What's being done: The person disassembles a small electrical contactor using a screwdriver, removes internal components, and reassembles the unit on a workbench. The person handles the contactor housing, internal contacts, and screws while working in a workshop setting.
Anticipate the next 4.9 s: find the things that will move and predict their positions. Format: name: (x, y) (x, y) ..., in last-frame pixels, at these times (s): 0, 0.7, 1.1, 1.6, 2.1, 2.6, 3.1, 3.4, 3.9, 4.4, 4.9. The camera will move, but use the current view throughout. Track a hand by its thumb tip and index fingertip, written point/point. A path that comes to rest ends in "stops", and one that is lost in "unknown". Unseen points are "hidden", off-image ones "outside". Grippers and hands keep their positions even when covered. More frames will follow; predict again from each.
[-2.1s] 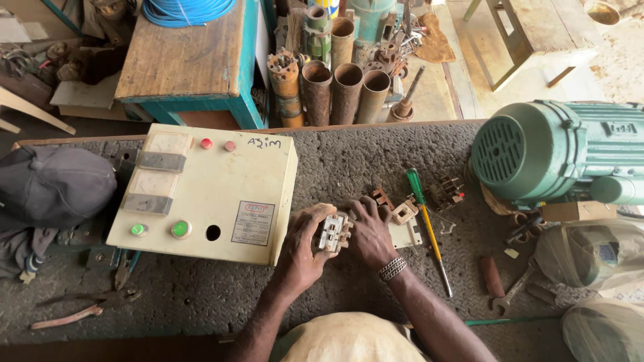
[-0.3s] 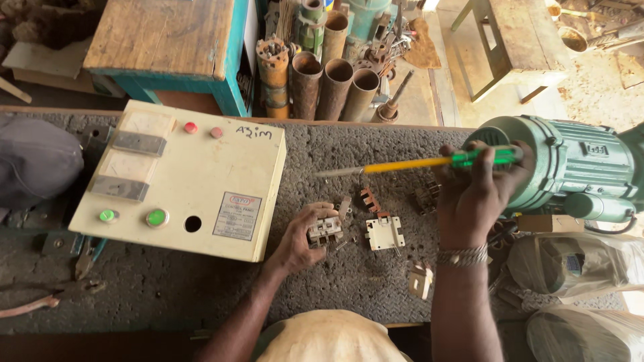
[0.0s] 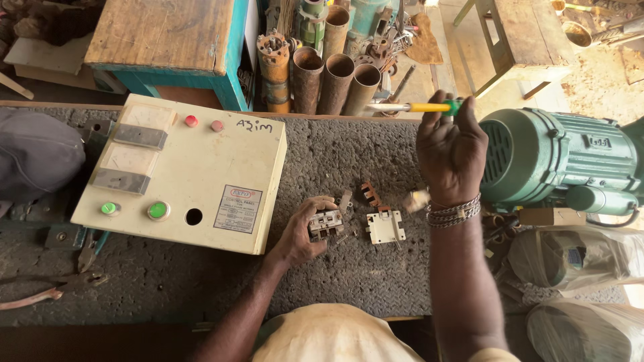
contactor body with metal terminals: (326, 225) (333, 223) (333, 223) (333, 223) (337, 227) (340, 225) (342, 225) (342, 226) (343, 224) (345, 220) (347, 226)
green-handled screwdriver with yellow shaft: (428, 108) (391, 136) (361, 244) (457, 169) (381, 183) (383, 181) (380, 180) (356, 194) (375, 193) (380, 182) (373, 188)
small white slotted contactor cover: (325, 220) (333, 218) (333, 218) (333, 218) hidden hidden hidden hidden hidden (343, 209) hidden
small cream contactor coil: (416, 201) hidden hidden (389, 202) stops
left hand: (322, 240)/(332, 209) (412, 227)/(411, 229) (424, 191)/(431, 182) (324, 189)/(334, 172) (351, 210)/(361, 196) (353, 209)/(362, 197) (353, 209)/(360, 201) (352, 211)/(361, 202) (367, 212)/(360, 204) (365, 218)/(369, 203) (373, 214)/(366, 183)
right hand: (474, 105)/(459, 101) (442, 119)/(423, 123) (426, 174)/(407, 163) (480, 148)/(549, 122) (373, 166)/(414, 120) (376, 170)/(425, 128) (410, 152)/(412, 143) (407, 142)/(385, 151) (418, 168)/(361, 172) (360, 198)/(363, 162) (352, 211)/(355, 188)

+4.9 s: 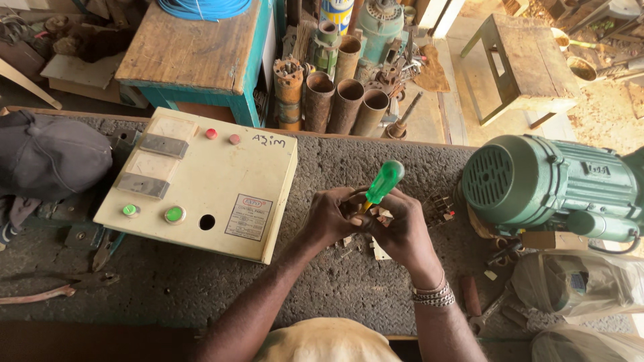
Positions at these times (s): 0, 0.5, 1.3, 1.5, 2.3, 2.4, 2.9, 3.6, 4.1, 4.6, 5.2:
contactor body with metal terminals: (349, 236) (344, 237) (344, 234) (345, 234) (335, 235) (335, 235) (332, 236) (331, 237) (327, 234) (332, 241) (328, 250)
green-handled screwdriver with yellow shaft: (373, 197) (379, 192) (384, 183) (389, 193) (485, 191) (470, 189) (375, 191) (347, 195) (319, 208) (300, 221) (327, 218)
small white slotted contactor cover: hidden hidden (344, 230) (345, 229) (334, 230) (334, 230) (332, 232) (330, 232) (326, 229) (332, 236) (328, 247)
left hand: (374, 225)/(368, 195) (371, 222)/(365, 209) (344, 222)/(348, 222) (342, 215)/(346, 220) (327, 191)/(323, 196) (315, 192)/(315, 194) (335, 230)/(344, 219) (324, 227)/(326, 223) (323, 228)/(320, 223) (319, 231)/(324, 223) (337, 232)/(322, 221)
right hand: (353, 219)/(356, 197) (354, 214)/(355, 190) (372, 205)/(368, 187) (370, 205)/(366, 186) (442, 199)/(456, 168) (431, 199)/(442, 172) (352, 207)/(358, 192) (330, 215)/(334, 198) (335, 191)/(355, 161) (362, 188)/(332, 190) (315, 233)/(315, 215)

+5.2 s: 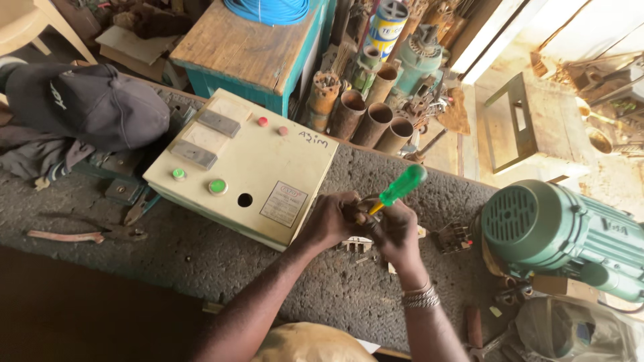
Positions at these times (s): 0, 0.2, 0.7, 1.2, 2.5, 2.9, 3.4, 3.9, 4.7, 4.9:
green-handled screwdriver with yellow shaft: (385, 200) (381, 198) (389, 189) (394, 192) (447, 253) (438, 248) stops
small white slotted contactor cover: (357, 239) (359, 233) (361, 231) (359, 232) (360, 229) (362, 226) (366, 191) (352, 186) stops
left hand: (370, 226)/(357, 213) (366, 231)/(372, 219) (369, 225)/(373, 214) (369, 227)/(371, 217) (344, 208)/(335, 199) (346, 211)/(343, 198) (353, 252)/(348, 205) (357, 252)/(351, 211) (355, 243)/(355, 217) (353, 241)/(354, 219)
right hand: (358, 219)/(359, 203) (366, 217)/(367, 197) (368, 209)/(370, 193) (373, 216)/(370, 194) (441, 266)/(456, 255) (371, 238)/(371, 208) (371, 195)/(373, 185) (374, 231)/(371, 225) (362, 241)/(359, 223) (358, 241)/(357, 223)

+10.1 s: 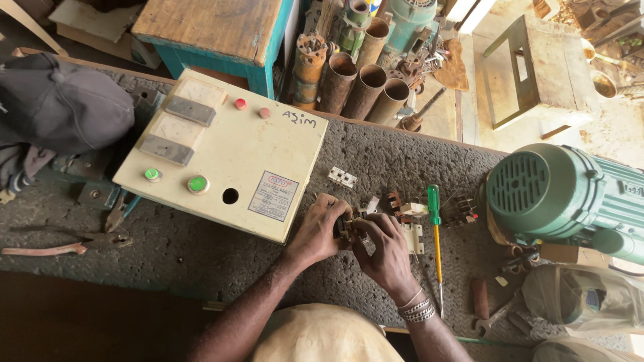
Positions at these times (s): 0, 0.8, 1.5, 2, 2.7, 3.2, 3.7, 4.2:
right hand: (356, 239)/(356, 222) (352, 227)/(357, 231) (357, 229)/(359, 225) (352, 235)/(352, 229) (353, 233)/(356, 229) (354, 242)/(351, 226) (354, 241)/(355, 233) (367, 220)/(368, 209)

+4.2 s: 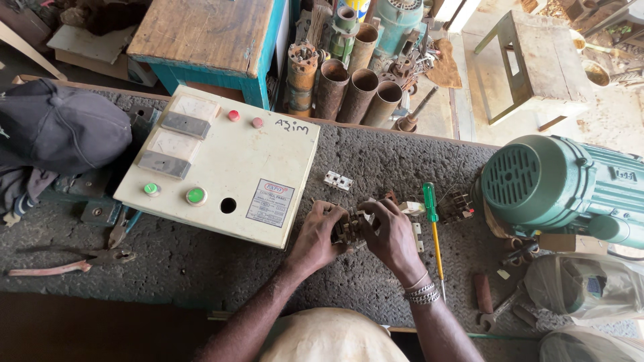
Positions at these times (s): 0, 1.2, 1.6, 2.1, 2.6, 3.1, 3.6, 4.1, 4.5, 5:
left hand: (353, 248)/(346, 216) (356, 242)/(355, 214) (353, 238)/(352, 216) (355, 239)/(352, 216) (351, 235)/(350, 214) (357, 245)/(352, 214) (346, 230)/(354, 209) (342, 231)/(349, 211) (342, 233)/(348, 213) (358, 236)/(348, 210)
right hand: (362, 221)/(363, 210) (372, 232)/(370, 220) (360, 239)/(358, 221) (359, 234)/(361, 223) (354, 228)/(360, 228) (387, 223)/(390, 218) (364, 234)/(364, 225) (361, 233)/(362, 222) (360, 234)/(367, 219) (360, 244)/(365, 209)

